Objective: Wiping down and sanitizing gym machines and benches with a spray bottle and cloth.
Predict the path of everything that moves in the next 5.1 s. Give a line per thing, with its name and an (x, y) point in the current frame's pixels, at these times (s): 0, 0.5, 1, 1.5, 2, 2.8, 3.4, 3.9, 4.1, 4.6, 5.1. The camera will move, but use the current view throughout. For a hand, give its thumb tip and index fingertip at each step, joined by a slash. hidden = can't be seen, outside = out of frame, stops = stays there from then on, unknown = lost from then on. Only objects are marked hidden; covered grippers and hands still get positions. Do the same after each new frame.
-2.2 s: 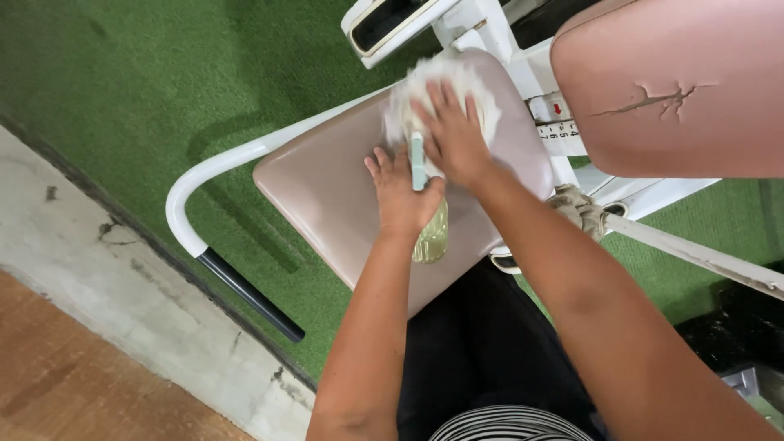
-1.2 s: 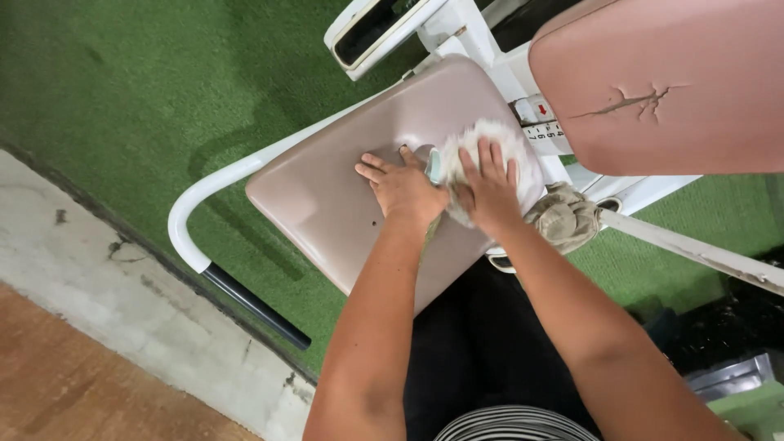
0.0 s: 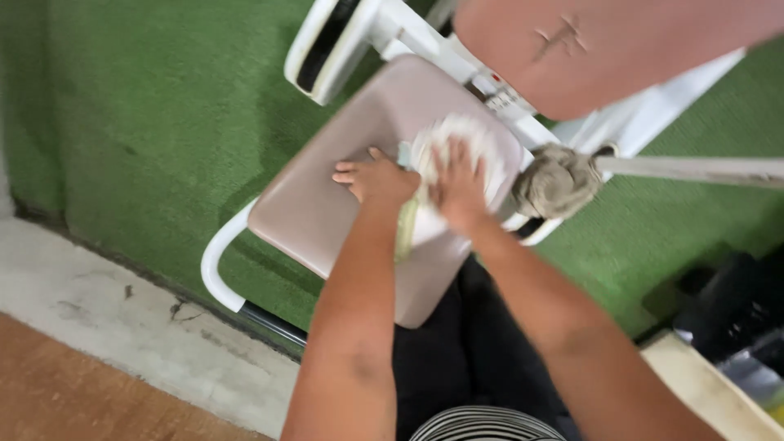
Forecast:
white cleaning cloth: (457, 162) (485, 139) (465, 214) (445, 220) (462, 201) (473, 200) (494, 162) (438, 272) (480, 210) (400, 294) (278, 223)
spray bottle with pale blue trigger: (405, 208) (404, 211) (402, 213) (399, 218) (397, 223) (396, 213) (396, 213) (397, 217) (396, 219) (288, 245) (217, 236)
left hand: (411, 175)/(368, 148) (408, 178)/(370, 149) (407, 176)/(369, 146) (414, 179)/(368, 150) (414, 184)/(369, 153) (412, 182)/(367, 146) (409, 183)/(365, 147) (413, 183)/(368, 148) (412, 184)/(369, 149) (311, 245)/(328, 207) (234, 229)/(242, 200)
right hand: (430, 191)/(435, 148) (465, 150)/(477, 112) (439, 241)/(442, 204) (413, 228)/(427, 194) (429, 207)/(462, 181) (443, 209)/(477, 187) (475, 166)/(517, 148) (427, 271)/(464, 261) (475, 210)/(505, 207) (366, 298)/(388, 273) (256, 234)/(267, 205)

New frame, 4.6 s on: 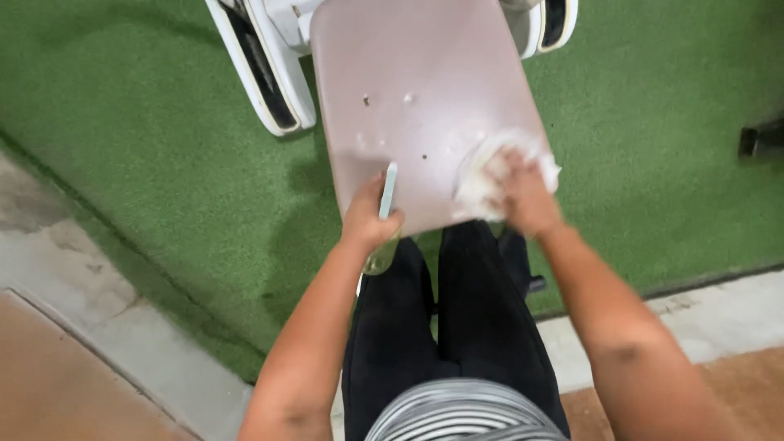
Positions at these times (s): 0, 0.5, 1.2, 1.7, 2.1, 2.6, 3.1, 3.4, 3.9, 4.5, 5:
white cleaning cloth: (505, 175) (366, 222) (379, 189) (358, 195) (328, 58) (390, 52) (403, 167) (381, 59) (362, 161) (347, 77) (418, 210)
spray bottle with pale blue trigger: (385, 227) (340, 269) (339, 237) (314, 223) (332, 215) (326, 195) (334, 204) (270, 185) (174, 203) (178, 184) (304, 204)
left hand: (399, 210)/(381, 173) (344, 254)/(328, 231) (344, 236)/(332, 212) (321, 205)/(303, 186) (342, 217)/(321, 188) (339, 195)/(316, 162) (345, 180)/(333, 150) (282, 171)/(274, 138) (187, 185)/(187, 152) (194, 169)/(188, 136) (304, 211)/(320, 180)
right hand: (483, 207)/(477, 171) (361, 245)/(346, 218) (369, 211)/(359, 178) (346, 223)/(330, 197) (312, 95)/(303, 65) (382, 89)/(377, 65) (385, 192)/(388, 152) (356, 88)/(375, 49) (339, 176)/(356, 138) (319, 112)/(328, 67) (392, 225)/(416, 199)

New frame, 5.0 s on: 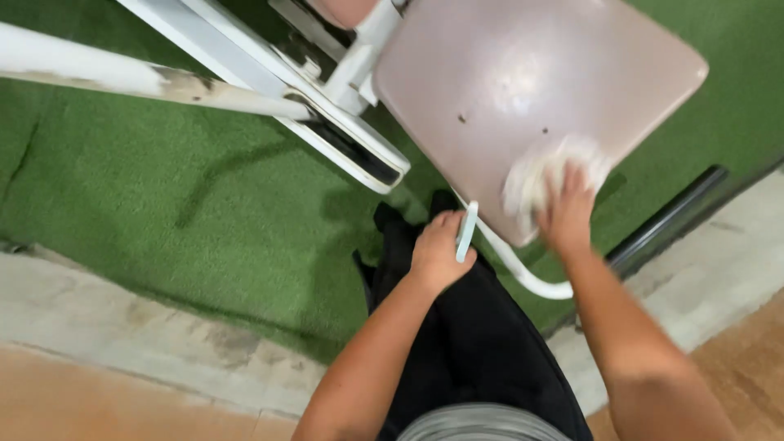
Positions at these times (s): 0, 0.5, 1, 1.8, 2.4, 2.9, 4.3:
white cleaning cloth: (554, 181) (561, 172) (675, 49) (454, 107) outside outside outside
spray bottle with pale blue trigger: (463, 240) (530, 193) (546, 178) (231, 335) outside outside outside
left hand: (467, 246)/(463, 212) (541, 202)/(532, 162) (548, 199)/(535, 142) (244, 319)/(180, 273) outside outside outside
right hand: (534, 209)/(545, 173) (534, 199)/(557, 163) (640, 62)/(684, 32) (467, 131)/(449, 111) outside outside outside

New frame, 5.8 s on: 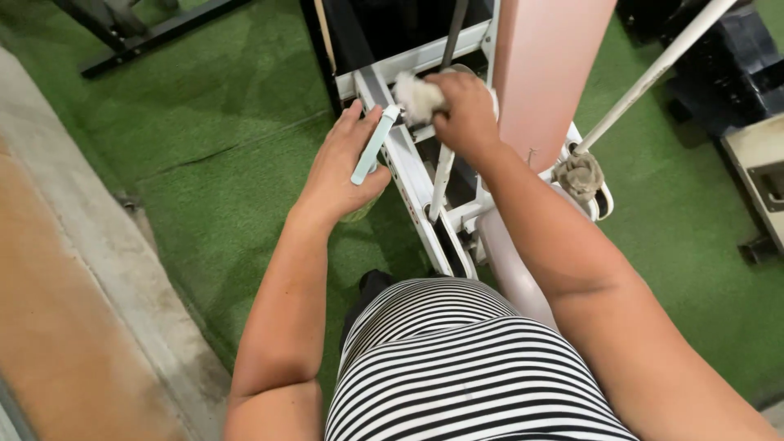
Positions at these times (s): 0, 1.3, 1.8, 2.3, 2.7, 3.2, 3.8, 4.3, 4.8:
white cleaning cloth: (429, 96) (449, 145) (453, 92) (393, 106) (428, 84) (472, 104) (421, 110) (419, 110) (429, 183)
spray bottle with pale blue trigger: (368, 172) (389, 178) (391, 174) (363, 177) (346, 213) (338, 183) (303, 140) (311, 143) (323, 155)
left hand: (379, 168)/(375, 107) (393, 191)/(412, 142) (397, 190)/(415, 140) (368, 171)/(368, 109) (356, 206)/(348, 143) (351, 177)/(359, 108) (318, 143)/(345, 91) (327, 149)/(362, 104) (344, 158)/(376, 123)
right hand: (434, 118)/(421, 84) (438, 149)/(457, 135) (475, 87)/(466, 92) (379, 141)/(379, 110) (412, 91)/(430, 96) (480, 93)/(474, 106) (464, 111)/(433, 94) (469, 105)/(436, 95) (435, 170)/(437, 171)

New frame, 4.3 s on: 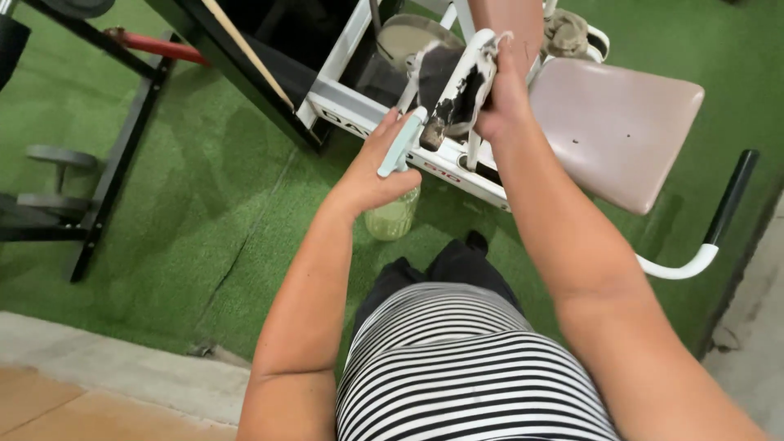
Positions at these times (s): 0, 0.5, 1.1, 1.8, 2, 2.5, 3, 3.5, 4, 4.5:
white cleaning cloth: (448, 83) (502, 141) (478, 124) (472, 127) (468, 130) (509, 150) (480, 155) (506, 181) (523, 208) (553, 120)
spray bottle with pale blue trigger: (394, 184) (392, 187) (439, 193) (478, 200) (486, 197) (496, 200) (493, 209) (492, 208) (489, 224) (529, 168)
left hand: (414, 179)/(416, 115) (414, 176)/(416, 124) (459, 182)/(448, 152) (488, 185)/(468, 166) (497, 186)/(473, 168) (504, 189)/(493, 176) (501, 202)/(492, 186) (499, 203)/(490, 185) (498, 221)/(485, 201) (542, 156)/(527, 132)
right hand: (501, 44)/(454, 58) (506, 125)/(497, 125) (467, 125)/(480, 109) (470, 140)/(470, 125) (470, 146)/(468, 130) (513, 168)/(504, 153) (488, 168)/(479, 153) (519, 201)/(507, 185) (539, 218)/(522, 209) (571, 123)/(568, 111)

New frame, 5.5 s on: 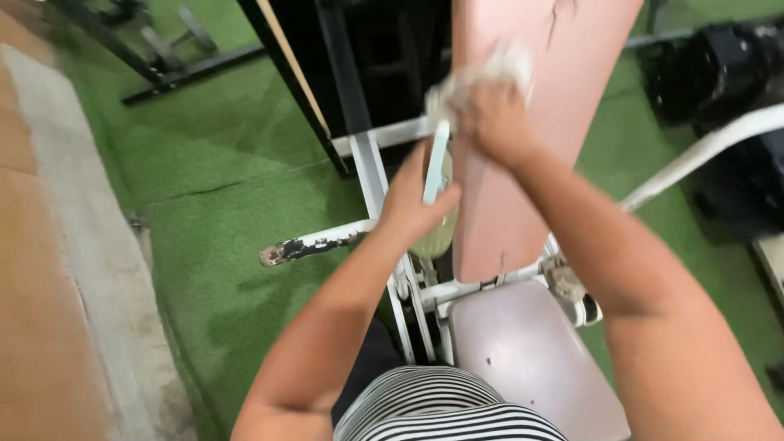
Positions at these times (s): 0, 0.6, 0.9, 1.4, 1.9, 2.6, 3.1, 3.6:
white cleaning cloth: (478, 88) (500, 94) outside (493, 50) (475, 48) outside (479, 167) outside
spray bottle with pale blue trigger: (434, 198) (428, 86) (413, 112) (424, 99) (416, 102) (419, 96) (423, 106) (423, 104)
left hand: (455, 185)/(437, 140) (438, 63)/(423, 31) (422, 86)/(410, 57) (436, 82)/(421, 45) (426, 84)/(413, 48) (431, 91)/(423, 52) (431, 92)/(423, 54) (432, 90)/(428, 49)
right hand: (468, 123)/(457, 104) (467, 124)/(467, 93) outside (460, 95)/(449, 64) (452, 88)/(445, 56) outside (460, 188)/(457, 165) outside

